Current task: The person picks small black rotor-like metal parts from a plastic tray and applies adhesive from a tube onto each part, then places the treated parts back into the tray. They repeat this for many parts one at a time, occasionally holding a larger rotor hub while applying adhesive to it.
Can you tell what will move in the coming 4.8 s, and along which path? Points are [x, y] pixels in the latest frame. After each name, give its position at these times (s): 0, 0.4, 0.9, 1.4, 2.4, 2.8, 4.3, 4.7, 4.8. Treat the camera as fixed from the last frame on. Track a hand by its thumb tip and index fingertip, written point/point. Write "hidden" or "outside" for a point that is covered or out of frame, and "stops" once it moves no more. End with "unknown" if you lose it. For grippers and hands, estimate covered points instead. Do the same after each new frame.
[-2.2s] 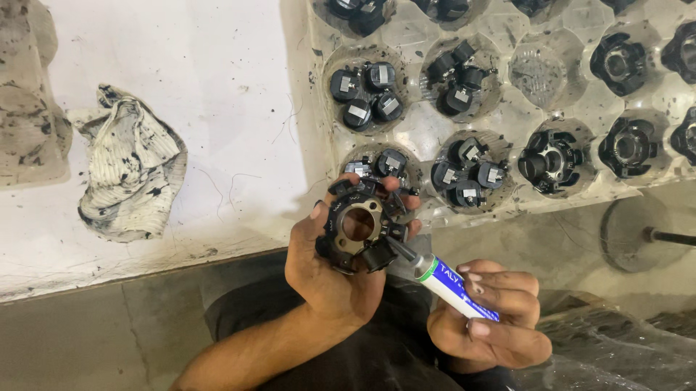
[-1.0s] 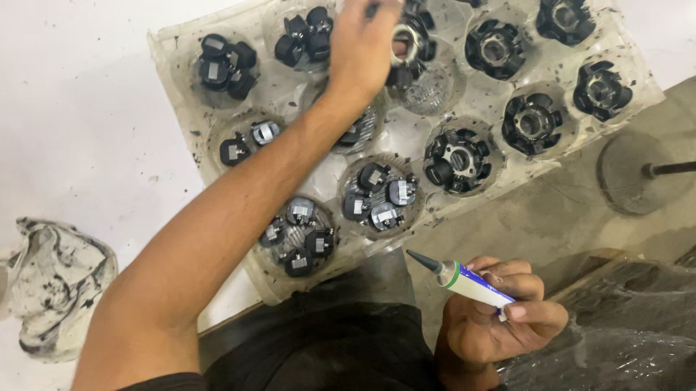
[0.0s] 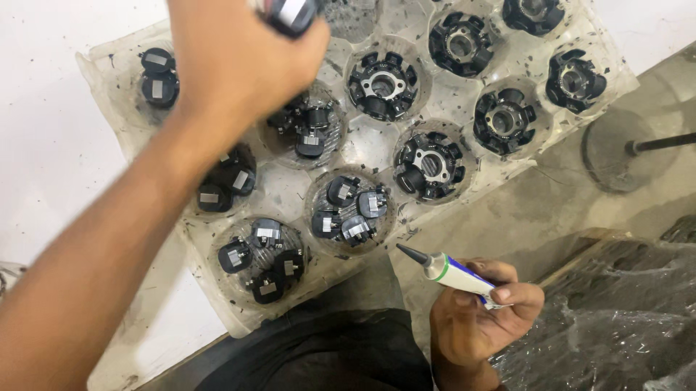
blue and white adhesive tube: [457, 275] [383, 309] [376, 316] [385, 309] [381, 309] [376, 314] [466, 274] [467, 287] [453, 272]
black rotor hub with metal center ring: [301, 151] [267, 256] [257, 291] [254, 291] [270, 282] [269, 281] hidden outside outside
black rotor hub with metal center ring: hidden hidden hidden [365, 13] [365, 13] [365, 13] hidden [346, 109] [254, 218]
right hand: [468, 294]/[496, 294] [399, 320]/[432, 318] [388, 321]/[415, 334] [398, 321]/[418, 331] [387, 317]/[428, 333] [384, 325]/[419, 336] [483, 290]/[502, 291] [469, 302]/[503, 296] [456, 288]/[485, 287]

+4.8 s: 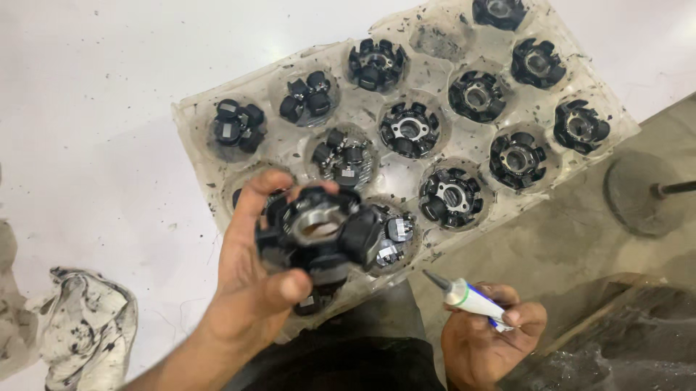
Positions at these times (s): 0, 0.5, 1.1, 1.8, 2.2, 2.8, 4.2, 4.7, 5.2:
blue and white adhesive tube: [473, 301] [392, 331] [390, 367] [385, 360] [388, 361] [382, 357] [460, 315] [466, 311] [462, 303]
black rotor hub with metal center ring: [316, 228] [203, 361] outside outside outside [209, 373] [348, 117] [411, 76] [449, 51]
black rotor hub with metal center ring: [498, 11] [498, 11] [498, 11] [498, 11] [498, 11] hidden hidden hidden [516, 16]
left hand: [306, 260]/[296, 179] [191, 342]/[227, 263] [252, 384]/[265, 321] [257, 361]/[269, 312] [222, 349]/[251, 302] [220, 337]/[256, 290] [332, 75]/[351, 80] unknown
right hand: [476, 316]/[505, 317] [408, 341]/[434, 338] [398, 370]/[421, 390] [399, 372]/[406, 387] [399, 375]/[408, 389] [389, 371]/[405, 390] [471, 329]/[501, 336] [473, 324]/[496, 331] [470, 314]/[493, 321]

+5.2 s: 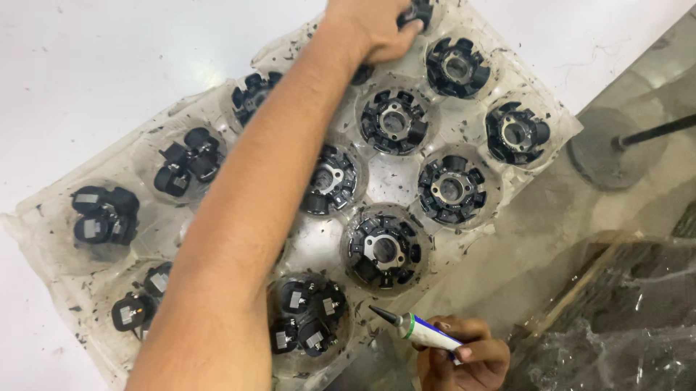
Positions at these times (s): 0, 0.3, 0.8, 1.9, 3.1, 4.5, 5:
blue and white adhesive tube: [428, 335] [433, 336] [430, 351] outside outside outside [424, 362]
black rotor hub with metal center ring: [415, 13] [415, 2] outside outside outside outside [339, 70]
left hand: [428, 25]/[408, 14] [435, 19]/outside [250, 363]/[253, 267] outside outside [143, 370]/[199, 320] [284, 45]/[308, 52]
right hand: [438, 346]/[463, 349] [445, 350]/[468, 353] [445, 369]/[470, 371] outside outside outside [436, 380]/[466, 383]

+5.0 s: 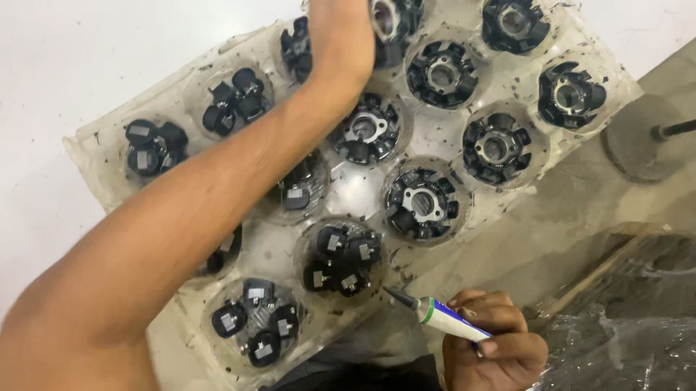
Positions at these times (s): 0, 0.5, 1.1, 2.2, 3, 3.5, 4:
blue and white adhesive tube: [447, 320] [453, 309] [443, 312] [348, 369] [354, 378] [363, 374] [361, 350]
black rotor hub with metal center ring: [387, 20] hidden hidden outside stops
black rotor hub with metal center ring: [442, 74] [442, 74] [442, 74] outside outside outside outside
right hand: [458, 337]/[488, 342] [462, 320]/[488, 330] [456, 323]/[484, 336] [362, 373]/[389, 379] [367, 384]/outside [374, 379]/outside [377, 364]/[406, 351]

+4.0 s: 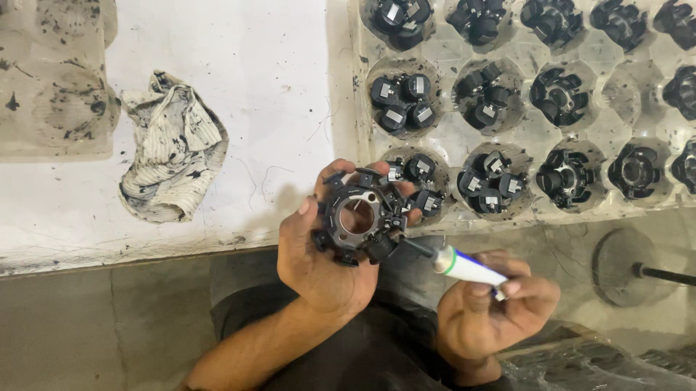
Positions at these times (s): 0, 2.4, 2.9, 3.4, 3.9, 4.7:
blue and white adhesive tube: [465, 268] [532, 301] [513, 294] [512, 287] [446, 283] [422, 314]
black rotor hub with metal center ring: [357, 216] [638, 108] [625, 100] stops
black rotor hub with metal center ring: [682, 91] [682, 91] [667, 118] outside [382, 214] [348, 260]
left hand: [300, 203]/[347, 168] [622, 86]/[614, 84] [639, 130]/[635, 112] [648, 146]/[588, 176] [317, 221]/[340, 154] [354, 279]/[367, 235]
right hand: [481, 282]/[510, 284] [549, 317]/[559, 321] [523, 309]/[533, 308] [516, 303]/[532, 304] [459, 297]/[477, 300] [422, 326]/[445, 342]

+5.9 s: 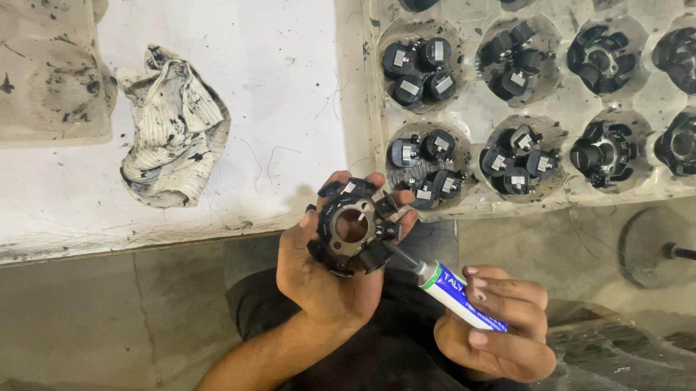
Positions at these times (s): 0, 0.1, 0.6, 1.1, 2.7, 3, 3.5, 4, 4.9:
blue and white adhesive tube: [455, 293] [442, 290] [442, 286] [445, 293] [534, 290] [562, 298] [573, 289] [462, 260] [426, 289]
black rotor hub with metal center ring: [351, 225] [352, 226] [349, 224] [352, 227] hidden outside outside outside hidden
black rotor hub with metal center ring: [680, 144] [680, 144] [680, 144] [680, 144] [680, 144] [680, 144] [607, 187] [365, 166] [338, 235]
left hand: [301, 216]/[344, 172] [306, 215]/[347, 175] [310, 210]/[352, 181] [302, 200]/[354, 175] outside [642, 197]/[634, 155] [617, 208]/[575, 191] [334, 189]/[360, 123] [336, 264]/[354, 217]
right hand: [454, 295]/[482, 321] [440, 295]/[463, 318] [438, 297]/[458, 315] [452, 308]/[478, 328] [535, 299]/[558, 319] [568, 310]/[585, 330] [578, 303]/[589, 317] [474, 276]/[499, 280] [433, 296]/[448, 315]

